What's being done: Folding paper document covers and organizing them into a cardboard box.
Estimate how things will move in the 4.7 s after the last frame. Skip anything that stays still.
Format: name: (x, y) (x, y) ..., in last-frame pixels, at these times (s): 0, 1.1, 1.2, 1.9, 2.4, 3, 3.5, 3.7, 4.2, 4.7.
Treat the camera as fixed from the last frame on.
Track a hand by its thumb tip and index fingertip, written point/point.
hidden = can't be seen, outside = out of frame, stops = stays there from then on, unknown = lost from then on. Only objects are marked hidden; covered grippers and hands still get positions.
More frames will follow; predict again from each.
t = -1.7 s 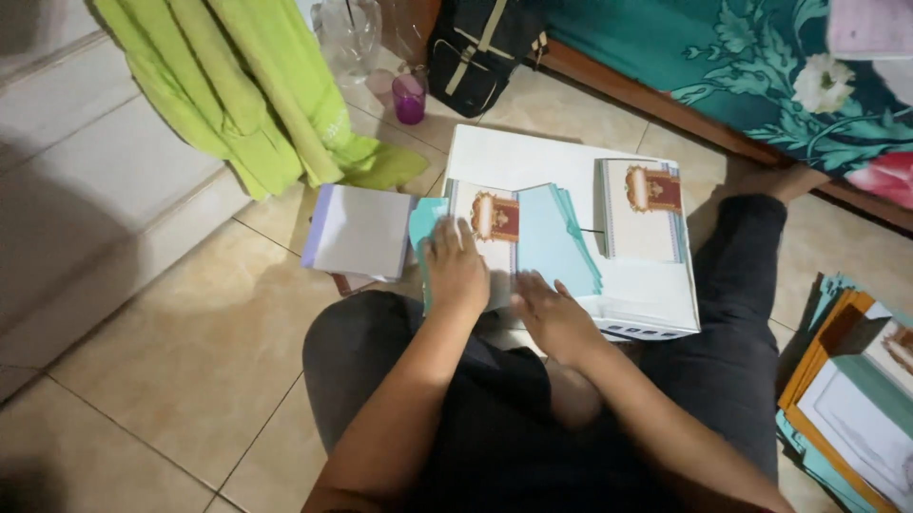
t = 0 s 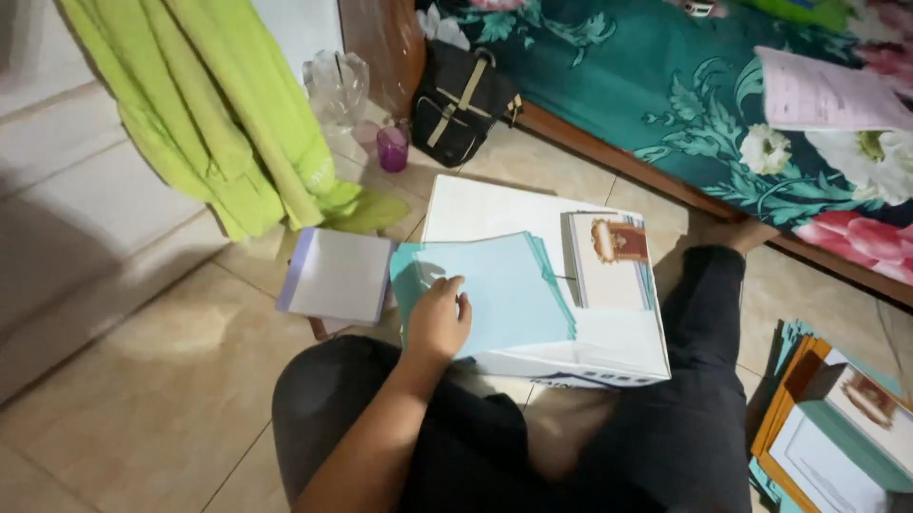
teal and cream document cover with brown emblem: (485, 292) (503, 303) (501, 301) (461, 309) (458, 306) (464, 295) (432, 312) (433, 310) (427, 308) (431, 296)
left hand: (463, 303)/(463, 285) (507, 361)/(513, 349) (510, 355)/(517, 350) (484, 323)/(476, 296) (506, 346)/(503, 325) (485, 340)/(476, 305) (436, 291)/(437, 260) (454, 311)/(448, 281) (447, 307)/(444, 276) (423, 296)/(396, 270)
right hand: (787, 201)/(773, 175) (560, 303)/(576, 269) (559, 303)/(583, 263) (484, 293)/(491, 262) (519, 291)/(527, 278) (508, 294)/(507, 288) (463, 346)/(469, 308) (462, 322)/(465, 289) (461, 358)/(468, 316) (455, 342)/(464, 315)

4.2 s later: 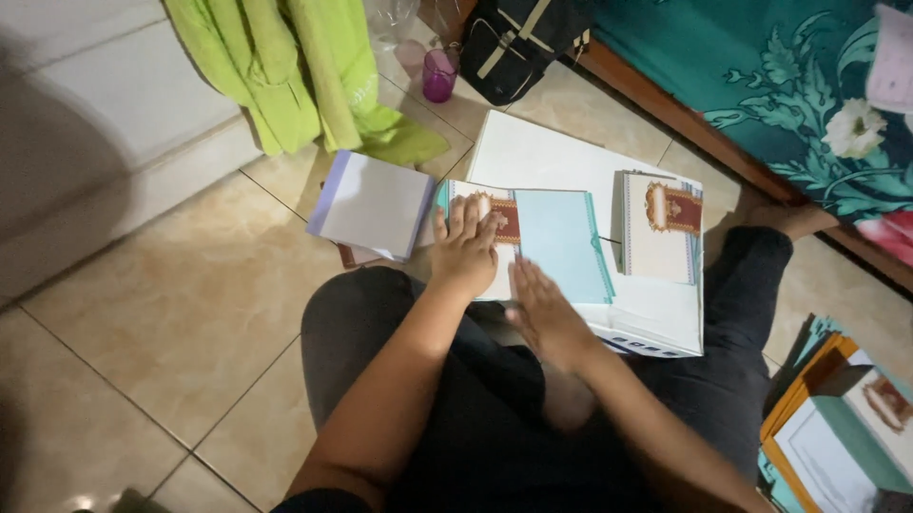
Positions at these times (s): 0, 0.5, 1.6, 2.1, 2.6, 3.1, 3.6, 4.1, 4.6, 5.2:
teal and cream document cover with brown emblem: (482, 242) (486, 230) (676, 228) stops
teal and cream document cover with brown emblem: (556, 242) (556, 242) (523, 245) (540, 239) (494, 236) (494, 227) (499, 238) (498, 240) (509, 254) (524, 239)
left hand: (491, 246)/(491, 213) (468, 231)/(443, 200) (547, 275)/(545, 245) (530, 265)/(528, 246) (513, 241)/(510, 216) (499, 230)/(501, 202) (489, 235)/(478, 192) (486, 228)/(469, 187) (480, 213)/(467, 202) (522, 269)/(514, 253)
right hand: (502, 299)/(512, 258) (500, 282)/(509, 257) (585, 271)/(605, 262) (609, 255)/(574, 251) (514, 244)/(519, 217) (528, 296)/(542, 270) (521, 253)/(533, 253) (530, 242)/(542, 238) (516, 246)/(540, 233) (589, 209)/(547, 221)

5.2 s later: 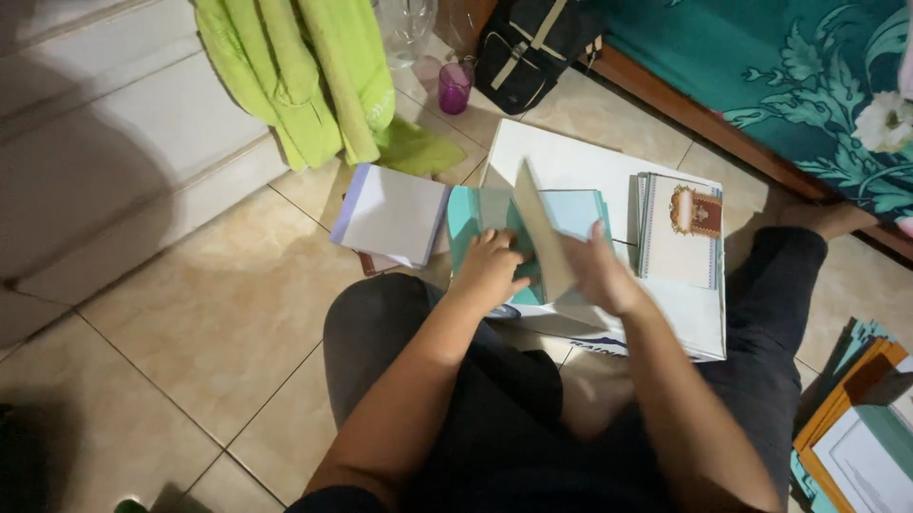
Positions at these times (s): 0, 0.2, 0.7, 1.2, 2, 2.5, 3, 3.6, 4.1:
teal and cream document cover with brown emblem: (531, 242) (499, 236) (493, 239) (498, 244) (546, 224) (685, 228) (679, 234) stops
teal and cream document cover with brown emblem: (573, 217) (573, 217) (573, 217) (573, 217) (573, 217) (573, 217) (550, 239) (536, 237) (514, 235)
left hand: (530, 273)/(522, 257) (472, 233)/(480, 213) (502, 243)/(505, 219) (488, 241)/(470, 206) (511, 227)/(497, 217) (564, 290)/(552, 248) (560, 282)/(548, 252) (546, 277)/(544, 254) (522, 222)/(525, 230)
right hand: (594, 211)/(555, 224) (509, 277)/(516, 244) (507, 225)/(515, 195) (525, 283)/(532, 255) (551, 251)/(576, 232) (686, 252)/(715, 239) (618, 264)/(626, 244) (605, 249)/(607, 251) (549, 280)/(542, 260)

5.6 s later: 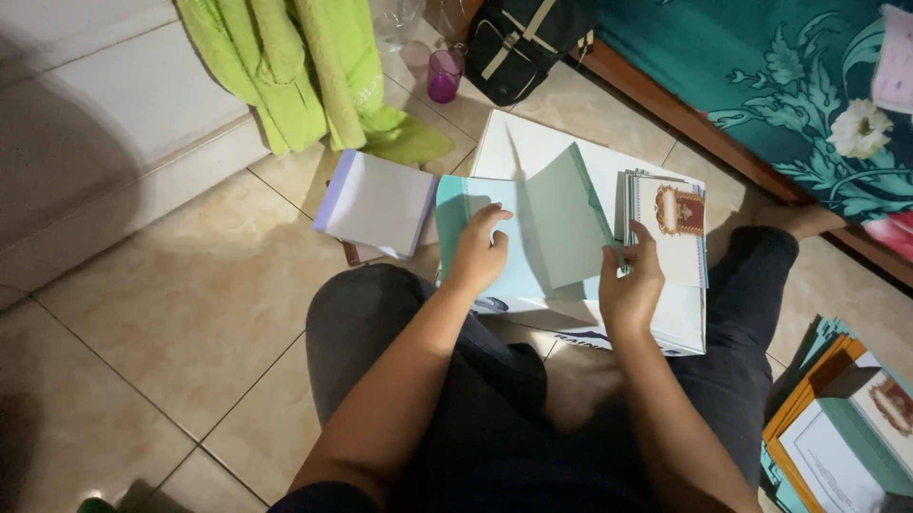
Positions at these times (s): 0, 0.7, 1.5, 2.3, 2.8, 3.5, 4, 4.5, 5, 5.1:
teal and cream document cover with brown emblem: (531, 232) (525, 235) (494, 242) (501, 241) (497, 243) (544, 239) (482, 238) (480, 237) (502, 235) (520, 228)
left hand: (498, 234)/(511, 216) (501, 237)/(513, 222) (512, 249)/(506, 220) (496, 255)/(504, 212) (481, 234)/(451, 192) (521, 267)/(523, 241) (478, 209)/(479, 193) (484, 244)/(495, 218) (481, 226)/(465, 215) (497, 222)/(486, 216)
right hand: (607, 252)/(633, 224) (610, 256)/(610, 244) (527, 262)/(528, 240) (531, 255)/(553, 243) (532, 245)/(542, 247) (580, 225)/(589, 211) (497, 293)/(507, 254) (497, 236)/(508, 204) (527, 281)/(523, 254) (544, 272)/(544, 245)

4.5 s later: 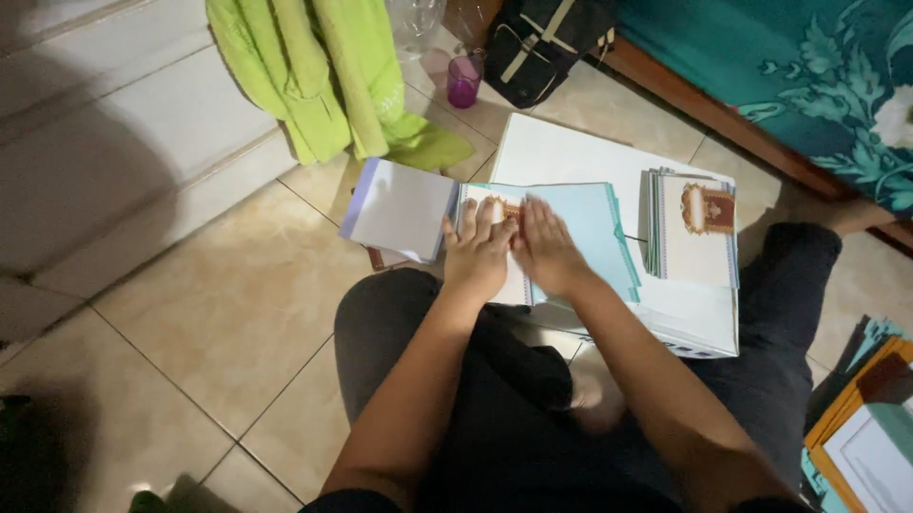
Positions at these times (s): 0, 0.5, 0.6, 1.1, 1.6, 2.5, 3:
teal and cream document cover with brown emblem: (496, 244) (519, 242) (537, 234) (687, 233) stops
teal and cream document cover with brown emblem: (582, 234) (582, 234) (582, 234) (582, 234) (550, 247) (549, 244) (526, 240)
left hand: (501, 250)/(511, 223) (497, 232)/(481, 221) (513, 228)/(502, 222) (576, 289)/(572, 260) (574, 291)/(566, 256) (566, 284)/(564, 260) (530, 236)/(532, 224)
right hand: (514, 242)/(524, 208) (545, 287)/(541, 259) (562, 277)/(562, 250) (715, 255)/(728, 236) (618, 271)/(640, 260) (636, 264)/(636, 242) (571, 279)/(549, 261)

